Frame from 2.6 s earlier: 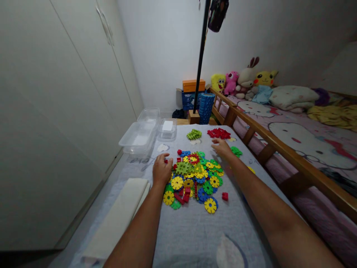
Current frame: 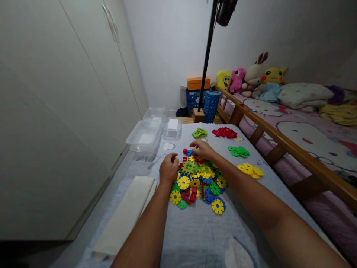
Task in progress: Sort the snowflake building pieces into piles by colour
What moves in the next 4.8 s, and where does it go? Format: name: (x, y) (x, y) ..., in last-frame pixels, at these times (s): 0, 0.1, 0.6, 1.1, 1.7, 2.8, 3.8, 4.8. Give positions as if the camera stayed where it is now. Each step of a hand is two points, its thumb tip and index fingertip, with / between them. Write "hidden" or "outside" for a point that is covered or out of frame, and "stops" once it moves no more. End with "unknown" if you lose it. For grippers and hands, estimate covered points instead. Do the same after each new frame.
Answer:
small round red piece: (185, 151) (185, 151) (207, 139) hidden hidden hidden hidden hidden
red square frame piece: hidden hidden (175, 164) (175, 164) (175, 164) (175, 164) (186, 142) hidden
left hand: (177, 159)/(178, 155) (175, 158)/(178, 154) (165, 153)/(170, 152) (164, 152)/(169, 152) (163, 157)/(165, 152) (163, 156)/(165, 153) (156, 154)/(161, 153) (161, 154)/(163, 152)
right hand: (193, 150)/(189, 148) (188, 153)/(184, 148) (205, 142)/(203, 138) (225, 134)/(228, 131) (220, 144)/(220, 140) (189, 157)/(185, 155) (189, 144)/(192, 142) (225, 139)/(229, 137)

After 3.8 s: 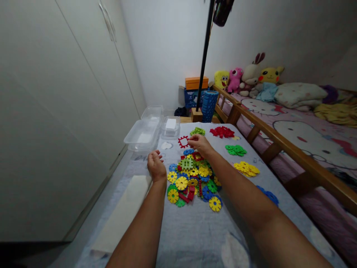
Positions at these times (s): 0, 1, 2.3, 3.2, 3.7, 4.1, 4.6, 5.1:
yellow snowflake piece: hidden hidden (224, 167) (221, 168) (224, 168) (222, 166) (241, 166) (242, 170)
left hand: (154, 153)/(159, 152) (159, 153)/(162, 151) (179, 163)/(180, 163) (179, 161)/(178, 159) (176, 171)/(175, 166) stops
right hand: (187, 143)/(190, 141) (223, 138)/(226, 136) (234, 151)/(233, 148) (223, 171)/(220, 165) (227, 169)/(227, 169) (227, 168)/(225, 168) (241, 162)/(241, 163) (242, 168)/(239, 167)

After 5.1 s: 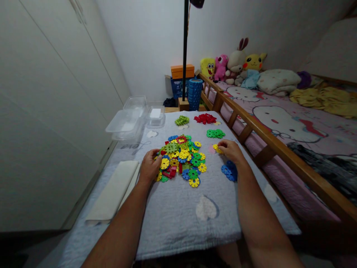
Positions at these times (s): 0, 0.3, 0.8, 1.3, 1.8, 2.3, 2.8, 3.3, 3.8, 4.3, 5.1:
yellow snowflake piece: (198, 144) (198, 144) (198, 144) (209, 144) (222, 144) (221, 147) hidden hidden hidden hidden hidden
right hand: (219, 148)/(217, 148) (220, 146)/(216, 144) (202, 150)/(196, 143) (200, 150)/(198, 149) (224, 141)/(221, 141) (224, 146)/(220, 147) (225, 151)/(224, 151) (223, 154)/(223, 154) (222, 167)/(224, 163) (223, 163)/(222, 162) (202, 149)/(200, 149)

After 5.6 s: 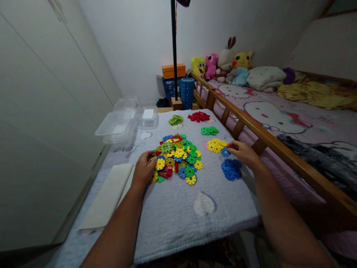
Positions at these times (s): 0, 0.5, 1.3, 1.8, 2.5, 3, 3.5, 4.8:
blue snowflake piece: (225, 152) (235, 163) hidden hidden hidden hidden hidden hidden
green snowflake piece: hidden hidden (194, 148) (205, 143) (208, 129) hidden hidden hidden
right hand: (226, 149)/(225, 149) (238, 163)/(237, 164) (195, 149)/(191, 145) (207, 143)/(206, 143) (208, 130)/(210, 127) (208, 134)/(209, 132) (195, 158)/(192, 156) unknown

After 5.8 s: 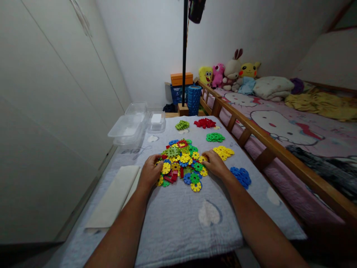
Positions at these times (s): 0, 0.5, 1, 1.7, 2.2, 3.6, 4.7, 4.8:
yellow snowflake piece: (202, 159) (223, 150) (227, 152) hidden hidden hidden hidden hidden
right hand: (204, 161)/(201, 157) (225, 148)/(224, 146) (231, 151)/(227, 149) (197, 167)/(197, 163) (204, 157)/(206, 156) (197, 165)/(195, 161) (193, 168)/(192, 163) (193, 169)/(192, 163)

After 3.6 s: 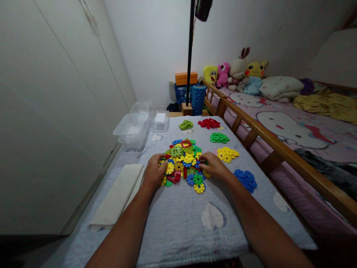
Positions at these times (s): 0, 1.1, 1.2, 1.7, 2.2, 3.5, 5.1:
blue snowflake piece: (198, 164) (197, 166) (197, 165) (210, 163) (232, 176) hidden hidden
red square plate piece: hidden hidden hidden (199, 169) (199, 169) (210, 161) (209, 124)
right hand: (200, 166)/(199, 162) (196, 169)/(195, 164) (196, 170)/(196, 164) (210, 161)/(210, 161) (233, 172)/(232, 174) (209, 155)/(210, 155) (209, 123)/(211, 119)

